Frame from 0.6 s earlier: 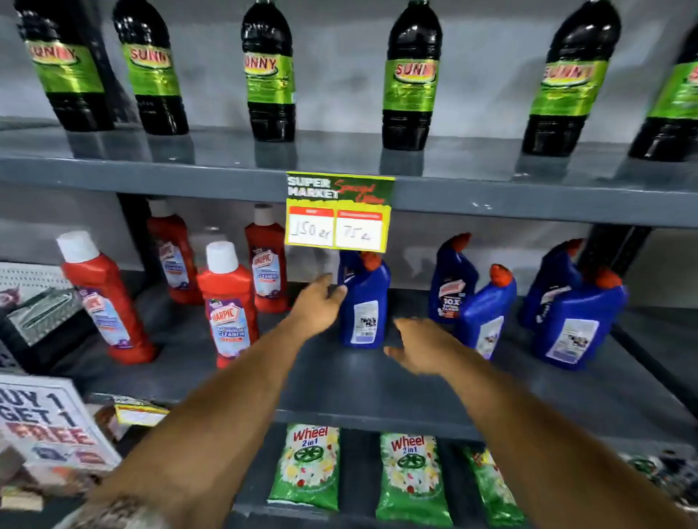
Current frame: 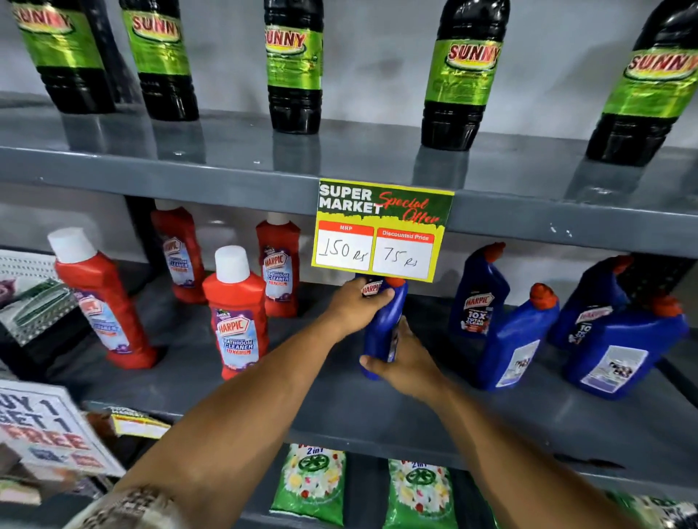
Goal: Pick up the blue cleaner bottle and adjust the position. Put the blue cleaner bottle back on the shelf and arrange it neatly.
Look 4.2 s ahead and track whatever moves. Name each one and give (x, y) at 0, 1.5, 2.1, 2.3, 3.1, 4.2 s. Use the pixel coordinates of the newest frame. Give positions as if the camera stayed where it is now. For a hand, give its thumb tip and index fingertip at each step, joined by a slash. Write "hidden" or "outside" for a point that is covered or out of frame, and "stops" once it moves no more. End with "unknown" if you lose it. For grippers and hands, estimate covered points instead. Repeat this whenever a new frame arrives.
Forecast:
blue Harpic cleaner bottle: (515, 342) (515, 342) (524, 337) (524, 334) (522, 337) (553, 334)
left hand: (391, 291)/(386, 289) (386, 305)/(360, 300) (524, 313)/(520, 323) (516, 306)/(515, 320) (523, 314)/(502, 293) (658, 314)/(627, 323)
right hand: (361, 359)/(383, 317) (387, 349)/(394, 317) (485, 360)/(536, 344) (485, 358)/(522, 333) (515, 354)/(514, 328) (585, 378)/(636, 370)

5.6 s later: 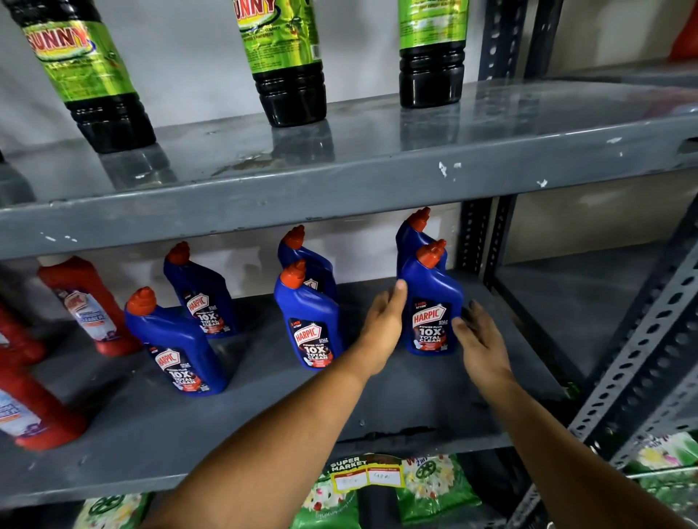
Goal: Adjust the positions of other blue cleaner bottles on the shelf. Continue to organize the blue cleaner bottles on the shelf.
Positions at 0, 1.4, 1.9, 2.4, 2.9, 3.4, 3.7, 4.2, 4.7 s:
blue Harpic cleaner bottle: (176, 345) (176, 345) (176, 345) (176, 345) (176, 345) (176, 345) (176, 345) (178, 347) (159, 374)
blue Harpic cleaner bottle: (309, 320) (309, 320) (309, 320) (305, 329) (306, 350) stops
blue Harpic cleaner bottle: (430, 303) (447, 334) stops
left hand: (410, 282)/(414, 293) (384, 362)/(394, 360) (276, 337)/(281, 333) (288, 351)/(305, 341) (284, 377)/(295, 358) (221, 390)/(228, 376) (121, 379)/(130, 367) (137, 359)/(166, 364) (111, 397)/(134, 395)
right hand: (452, 321)/(466, 304) (489, 355)/(477, 354) (342, 359)/(346, 324) (337, 360)/(340, 327) (338, 380)/(339, 347) (326, 402)/(323, 385) (235, 411)/(232, 386) (196, 383)/(208, 342) (183, 408)/(197, 366)

